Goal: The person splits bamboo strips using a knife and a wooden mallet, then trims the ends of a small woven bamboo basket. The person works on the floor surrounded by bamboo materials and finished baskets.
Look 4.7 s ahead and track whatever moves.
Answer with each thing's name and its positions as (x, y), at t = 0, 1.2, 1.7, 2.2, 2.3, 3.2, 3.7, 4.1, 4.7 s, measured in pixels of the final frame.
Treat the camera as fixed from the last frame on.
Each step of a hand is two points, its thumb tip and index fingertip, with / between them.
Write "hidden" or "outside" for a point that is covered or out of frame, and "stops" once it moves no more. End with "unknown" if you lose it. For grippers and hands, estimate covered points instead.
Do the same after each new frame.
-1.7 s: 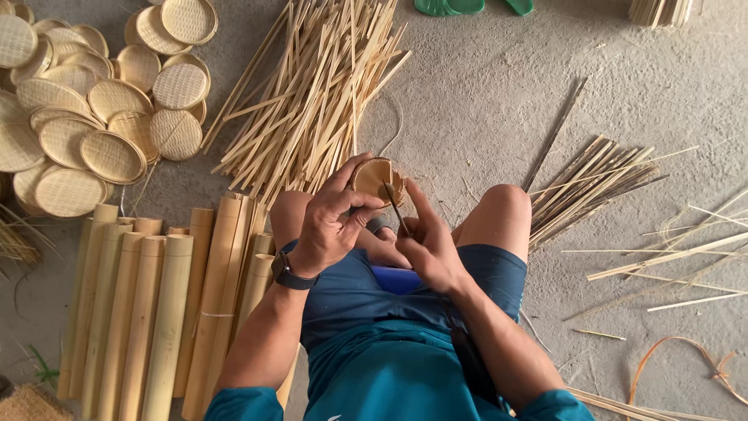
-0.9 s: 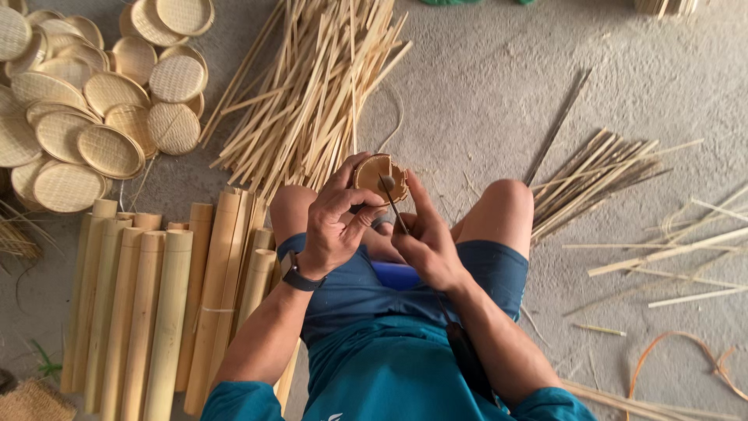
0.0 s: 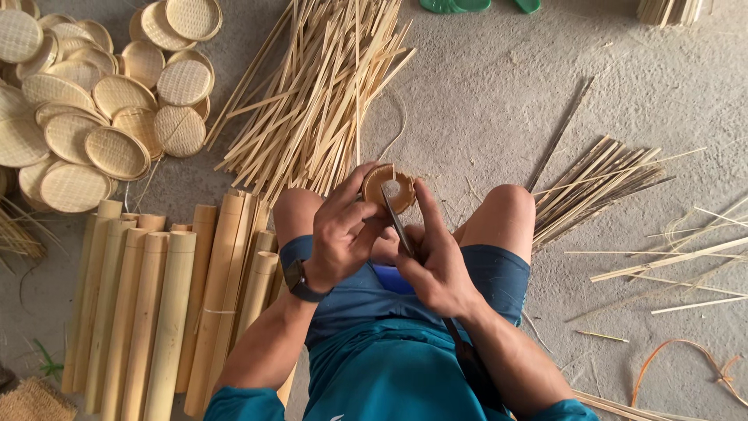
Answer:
long dark-handled knife: (414, 255) (415, 257) (414, 236) (417, 254) (417, 253) (418, 254) (417, 258) (412, 240) (417, 254)
right hand: (398, 254)/(424, 177) (404, 259)/(429, 183) (407, 235)/(424, 177) (411, 260)/(433, 184) (412, 258)/(432, 183) (408, 257)/(428, 182) (407, 261)/(429, 185) (398, 243)/(415, 180) (413, 262)/(434, 183)

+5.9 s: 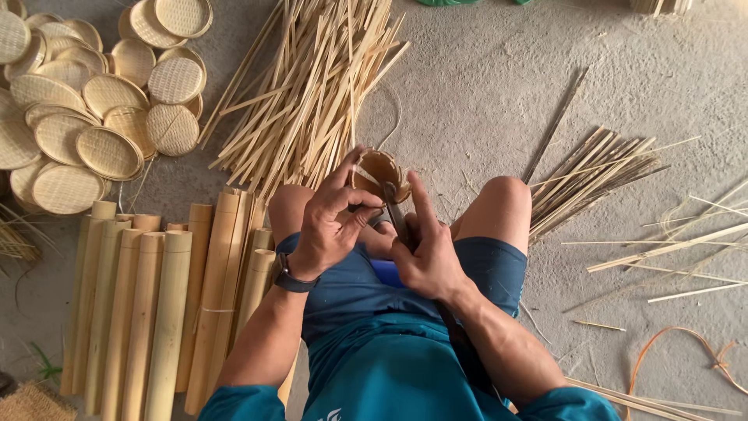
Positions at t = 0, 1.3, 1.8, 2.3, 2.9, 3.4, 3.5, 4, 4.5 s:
hollow bamboo tube with split rim: (379, 177) (381, 178) (388, 187) (385, 174) (395, 189) (396, 199) (387, 185) (379, 183) (393, 185)
long dark-handled knife: (407, 239) (418, 242) (412, 254) (410, 234) (418, 255) (423, 274) (414, 248) (406, 235) (417, 248)
left hand: (377, 210)/(375, 202) (388, 213)/(388, 198) (391, 216)/(390, 200) (387, 206)/(381, 198) (389, 217)/(391, 201) (394, 223)/(390, 215) (390, 213)/(386, 199) (384, 207)/(379, 197) (393, 213)/(389, 196)
right hand: (405, 243)/(423, 175) (413, 253)/(419, 178) (404, 254)/(428, 174) (394, 233)/(411, 171) (409, 260)/(434, 180) (408, 271)/(427, 186) (401, 257)/(415, 173) (397, 237)/(404, 174) (411, 252)/(431, 178)

